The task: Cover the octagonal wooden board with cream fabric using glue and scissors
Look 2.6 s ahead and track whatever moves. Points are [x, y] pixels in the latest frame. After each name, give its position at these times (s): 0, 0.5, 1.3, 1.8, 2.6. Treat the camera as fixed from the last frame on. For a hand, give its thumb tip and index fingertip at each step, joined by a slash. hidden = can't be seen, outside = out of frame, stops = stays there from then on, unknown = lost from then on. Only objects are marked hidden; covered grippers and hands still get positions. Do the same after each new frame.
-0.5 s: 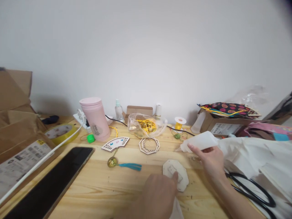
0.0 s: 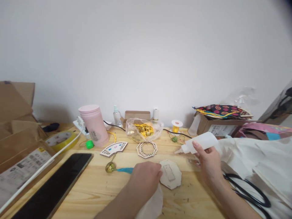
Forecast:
white plastic glue bottle: [200, 143] [176, 147] [174, 150] [174, 151] [175, 148]
small cream fabric piece: [153, 203] [161, 188] [170, 172] stops
right hand: [192, 140]/[193, 139] [166, 153]/[172, 148] [164, 155]/[169, 151] [163, 156]/[169, 152] [165, 153]/[170, 150]

